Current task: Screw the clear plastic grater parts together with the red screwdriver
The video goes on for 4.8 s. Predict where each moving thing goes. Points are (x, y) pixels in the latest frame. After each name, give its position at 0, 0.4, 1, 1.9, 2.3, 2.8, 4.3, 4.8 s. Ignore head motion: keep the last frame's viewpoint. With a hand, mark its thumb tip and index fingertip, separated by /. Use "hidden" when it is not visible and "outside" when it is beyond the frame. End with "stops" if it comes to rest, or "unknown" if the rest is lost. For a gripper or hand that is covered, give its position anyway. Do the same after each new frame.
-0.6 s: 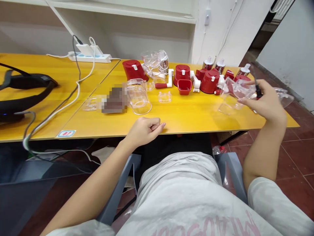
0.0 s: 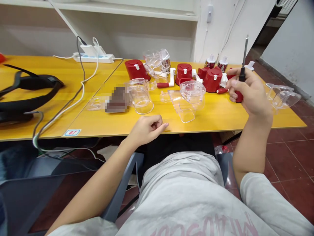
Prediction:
red and black screwdriver: (242, 73) (235, 99) (304, 67) (261, 82) (222, 86) (214, 90) (232, 93) (252, 93)
clear plastic grater housing: (188, 100) (188, 100) (188, 100) (179, 99) (182, 92) (191, 99) (188, 109) (185, 109)
left hand: (165, 124)/(155, 129) (166, 124)/(158, 128) (168, 124)/(159, 126) (179, 106)/(166, 81) (180, 98)/(162, 90) (198, 117)/(182, 94) (189, 121)/(187, 93) (189, 116)/(193, 98)
right hand: (224, 80)/(224, 73) (229, 109)/(231, 98) outside (266, 78)/(278, 54) (208, 88)/(209, 88) (198, 89)/(197, 87) (217, 88)/(216, 71) (257, 77)/(254, 79)

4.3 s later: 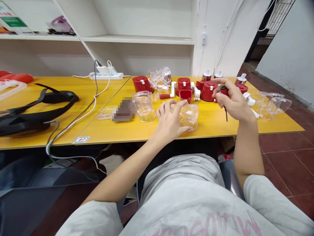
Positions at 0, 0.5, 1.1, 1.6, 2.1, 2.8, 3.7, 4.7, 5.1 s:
red and black screwdriver: (225, 100) (240, 98) (210, 107) (207, 112) (209, 111) (221, 98) (224, 96) (202, 110) (200, 111)
clear plastic grater housing: (186, 116) (183, 116) (177, 116) (175, 116) (175, 117) (178, 117) (181, 117) (170, 119) (172, 118)
left hand: (189, 128)/(186, 102) (188, 123)/(191, 106) (180, 125)/(178, 104) (180, 120)/(175, 106) (180, 122)/(174, 105) (181, 122)/(178, 105) (185, 121)/(184, 106) (174, 124)/(175, 106) (176, 124)/(177, 107)
right hand: (211, 96)/(209, 82) (241, 84)/(241, 87) (212, 108)/(217, 103) (208, 114)/(208, 108) (210, 115)/(208, 112) (220, 101)/(222, 100) (221, 100)/(223, 95) (203, 111)/(203, 110) (200, 115)/(198, 111)

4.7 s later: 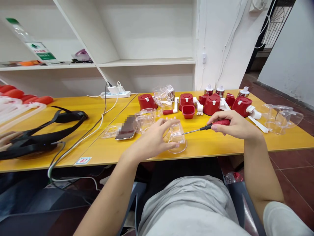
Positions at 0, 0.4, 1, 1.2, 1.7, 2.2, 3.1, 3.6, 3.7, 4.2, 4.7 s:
clear plastic grater housing: (174, 136) (175, 136) (176, 135) (176, 136) (176, 137) (175, 136) (178, 134) (179, 133) stops
left hand: (178, 143)/(179, 122) (180, 142)/(181, 123) (182, 141)/(181, 123) (182, 142)/(182, 123) (181, 144)/(182, 125) (182, 144)/(182, 124) (183, 142)/(183, 122) stops
right hand: (207, 129)/(208, 127) (204, 133)/(202, 128) (201, 128)/(207, 134) (204, 129)/(204, 133) (202, 134)/(206, 139) (203, 134)/(200, 130) (205, 122)/(213, 125) (205, 119)/(210, 122) (205, 119)/(211, 121) (207, 124)/(210, 124) (207, 131)/(215, 121)

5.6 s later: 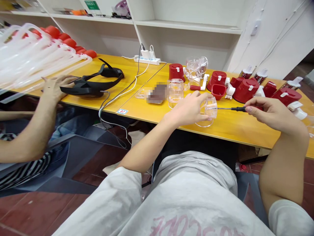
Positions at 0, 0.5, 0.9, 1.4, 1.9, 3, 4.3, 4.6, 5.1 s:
right hand: (240, 108)/(248, 113) (242, 104)/(243, 112) (237, 112)/(242, 108) (238, 113)/(242, 109) (233, 117)/(240, 111) (251, 99)/(249, 103) (245, 107)/(242, 108) (243, 110)/(246, 104) (245, 101)/(243, 105)

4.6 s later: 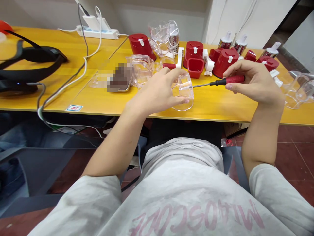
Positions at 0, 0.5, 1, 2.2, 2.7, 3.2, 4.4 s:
left hand: (184, 102)/(187, 77) (185, 102)/(187, 76) (184, 101)/(187, 76) (188, 100)/(188, 78) (189, 101)/(187, 78) (189, 101)/(188, 79) (192, 102)/(190, 77)
right hand: (220, 85)/(224, 78) (221, 75)/(221, 80) (218, 87)/(223, 81) (225, 75)/(230, 91) (220, 87)/(224, 83) (219, 86)/(225, 87) (219, 76)/(219, 83)

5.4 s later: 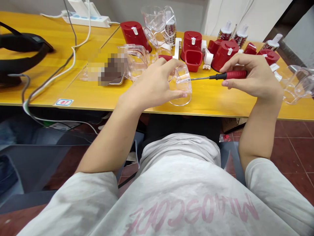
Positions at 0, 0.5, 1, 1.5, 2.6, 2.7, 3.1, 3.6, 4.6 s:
right hand: (216, 84)/(221, 75) (221, 81)/(223, 71) (218, 86)/(219, 72) (218, 86)/(223, 76) (223, 73)/(225, 68) (224, 70)/(225, 67) (224, 59)/(224, 70) (224, 69)/(225, 65) (219, 78)/(223, 70)

